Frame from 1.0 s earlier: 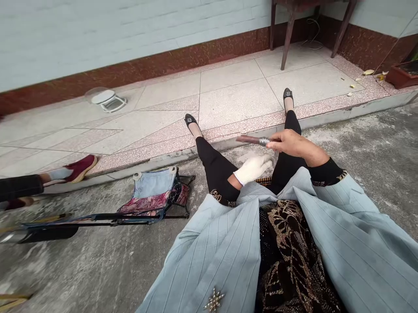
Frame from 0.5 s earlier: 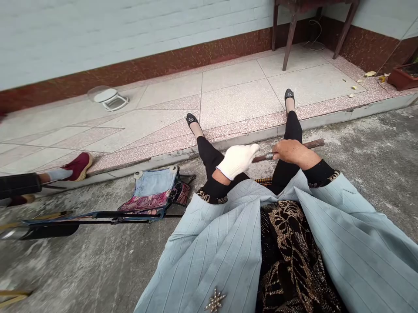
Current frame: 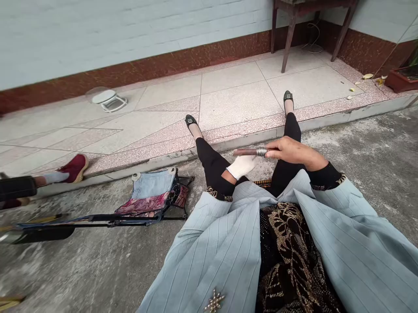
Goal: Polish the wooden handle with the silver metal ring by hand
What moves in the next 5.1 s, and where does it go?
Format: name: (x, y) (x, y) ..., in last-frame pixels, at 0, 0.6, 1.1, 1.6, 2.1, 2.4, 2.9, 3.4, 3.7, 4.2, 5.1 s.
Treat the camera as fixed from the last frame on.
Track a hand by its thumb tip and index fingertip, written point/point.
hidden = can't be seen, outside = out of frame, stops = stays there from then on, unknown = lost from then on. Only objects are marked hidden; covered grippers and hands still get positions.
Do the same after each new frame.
wooden handle with silver metal ring: (262, 151) (268, 137) (267, 150) (274, 122) (274, 156) (265, 152) (273, 138) (271, 144) (276, 127) (273, 167) (273, 134)
right hand: (265, 156)/(265, 160) (271, 142)/(275, 141) (273, 156)/(270, 160) (276, 126)/(280, 134) (278, 157)/(280, 158) (270, 157)/(269, 161) (276, 141)/(279, 143) (275, 150)/(273, 154) (277, 131)/(281, 140) (280, 167)/(281, 170) (275, 138)/(277, 143)

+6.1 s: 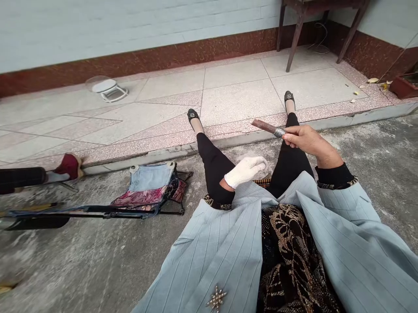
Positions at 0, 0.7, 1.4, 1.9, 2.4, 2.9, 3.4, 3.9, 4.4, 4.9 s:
wooden handle with silver metal ring: (280, 132) (281, 130) (278, 164) (279, 132) (273, 170) (275, 135) (274, 167) (277, 136) (275, 152) (272, 137)
left hand: (265, 165)/(267, 169) (266, 158)/(268, 163) (265, 161)/(264, 161) (268, 165)/(269, 171) (259, 158)/(261, 160) (269, 166)/(271, 172) (262, 161)/(263, 162) (268, 164)/(269, 169) (257, 160)/(258, 159) (265, 163)/(265, 168)
right hand: (282, 137)/(284, 143) (282, 138)/(283, 144) (284, 165)/(285, 166) (281, 137)/(278, 139) (279, 170)/(277, 173) (277, 140)/(277, 145) (280, 166)/(281, 169) (279, 141)/(283, 147) (279, 155)/(279, 158) (275, 142)/(278, 147)

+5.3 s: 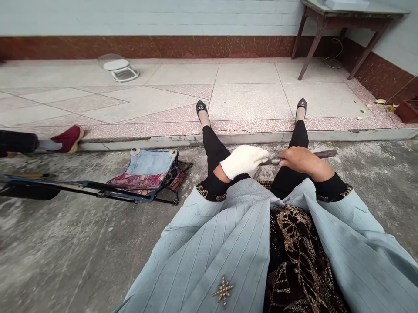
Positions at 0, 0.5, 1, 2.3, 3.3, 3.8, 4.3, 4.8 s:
wooden handle with silver metal ring: (276, 160) (281, 138) (276, 163) (279, 144) (282, 143) (283, 140) (276, 172) (288, 137)
left hand: (264, 160)/(265, 160) (272, 170)/(269, 174) (268, 157)/(270, 161) (275, 164)/(275, 171) (269, 158)/(272, 163) (275, 167)/(274, 171) (268, 160)/(269, 162) (276, 171)/(276, 177)
right hand: (280, 163)/(282, 164) (281, 143)/(281, 144) (279, 166)/(275, 167) (280, 148)/(282, 153) (281, 151)/(280, 156) (284, 144)/(281, 145) (281, 173)/(280, 175) (288, 142)/(287, 144)

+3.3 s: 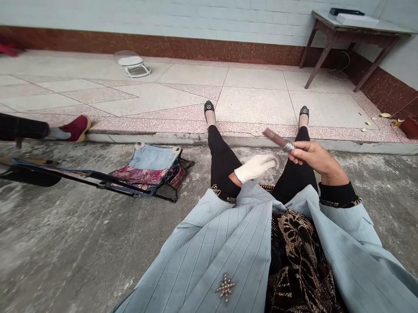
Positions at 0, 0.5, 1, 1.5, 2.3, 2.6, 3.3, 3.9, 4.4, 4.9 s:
wooden handle with silver metal ring: (289, 148) (289, 145) (281, 176) (295, 142) (284, 158) (291, 145) (295, 149) (283, 170) (295, 146) (284, 170)
left hand: (275, 161)/(277, 167) (280, 171)/(278, 175) (273, 163)/(274, 166) (281, 176)/(280, 181) (276, 166)/(274, 171) (278, 173)/(275, 174) (279, 172)/(278, 177) (274, 165)/(274, 166) (281, 174)/(279, 179) (273, 165)/(273, 166)
right hand: (288, 155)/(287, 160) (290, 149)/(287, 149) (287, 177)/(285, 180) (295, 147)/(294, 150) (286, 163)/(284, 166) (292, 149)/(290, 150) (296, 153)/(296, 159) (288, 173)/(290, 177) (296, 151)/(296, 156) (288, 172)/(290, 176)

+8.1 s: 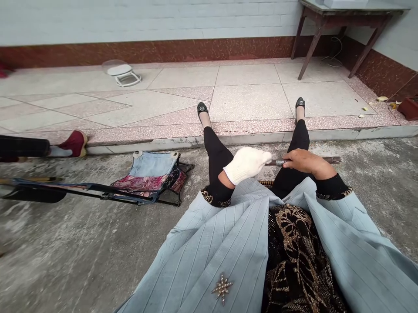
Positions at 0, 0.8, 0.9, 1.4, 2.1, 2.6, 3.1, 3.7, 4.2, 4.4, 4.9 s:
wooden handle with silver metal ring: (280, 163) (284, 143) (283, 146) (285, 143) (281, 171) (294, 132) (280, 163) (289, 137) (280, 169) (283, 167) (285, 143)
left hand: (266, 161)/(265, 160) (273, 174)/(275, 178) (270, 171)/(271, 174) (270, 161)/(273, 166) (267, 167)/(268, 169) (275, 171)/(276, 176) (264, 163)/(264, 163) (275, 170)/(274, 170) (263, 160)/(263, 159) (266, 160)/(266, 159) (269, 166)/(270, 165)
right hand: (284, 164)/(285, 166) (287, 147)/(286, 151) (286, 151)/(286, 154) (287, 151)/(283, 153) (288, 172)/(288, 176) (292, 138)/(291, 144) (286, 166)/(286, 166) (289, 143)/(287, 146) (286, 172)/(284, 174) (286, 171)/(279, 171) (287, 149)/(287, 151)

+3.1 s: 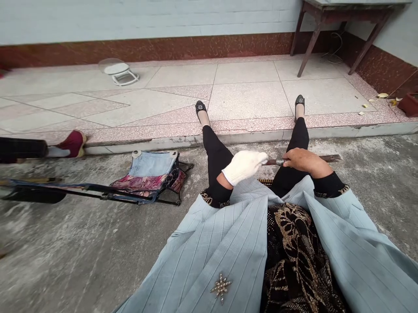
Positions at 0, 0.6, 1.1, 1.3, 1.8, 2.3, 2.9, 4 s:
wooden handle with silver metal ring: (280, 162) (288, 135) (279, 168) (282, 166) (284, 142) (283, 165) (285, 141) (279, 153)
left hand: (263, 162)/(262, 162) (274, 168)/(273, 169) (262, 159)/(262, 158) (265, 158)/(265, 158) (268, 165)/(269, 164) (267, 160)/(267, 159) (273, 171)/(272, 171) (271, 168)/(269, 167)
right hand: (285, 165)/(285, 165) (288, 141)/(286, 144) (285, 171)/(284, 172) (285, 170)/(278, 170) (286, 147)/(286, 149) (287, 170)/(278, 169) (286, 146)/(285, 147) (284, 156)/(284, 157)

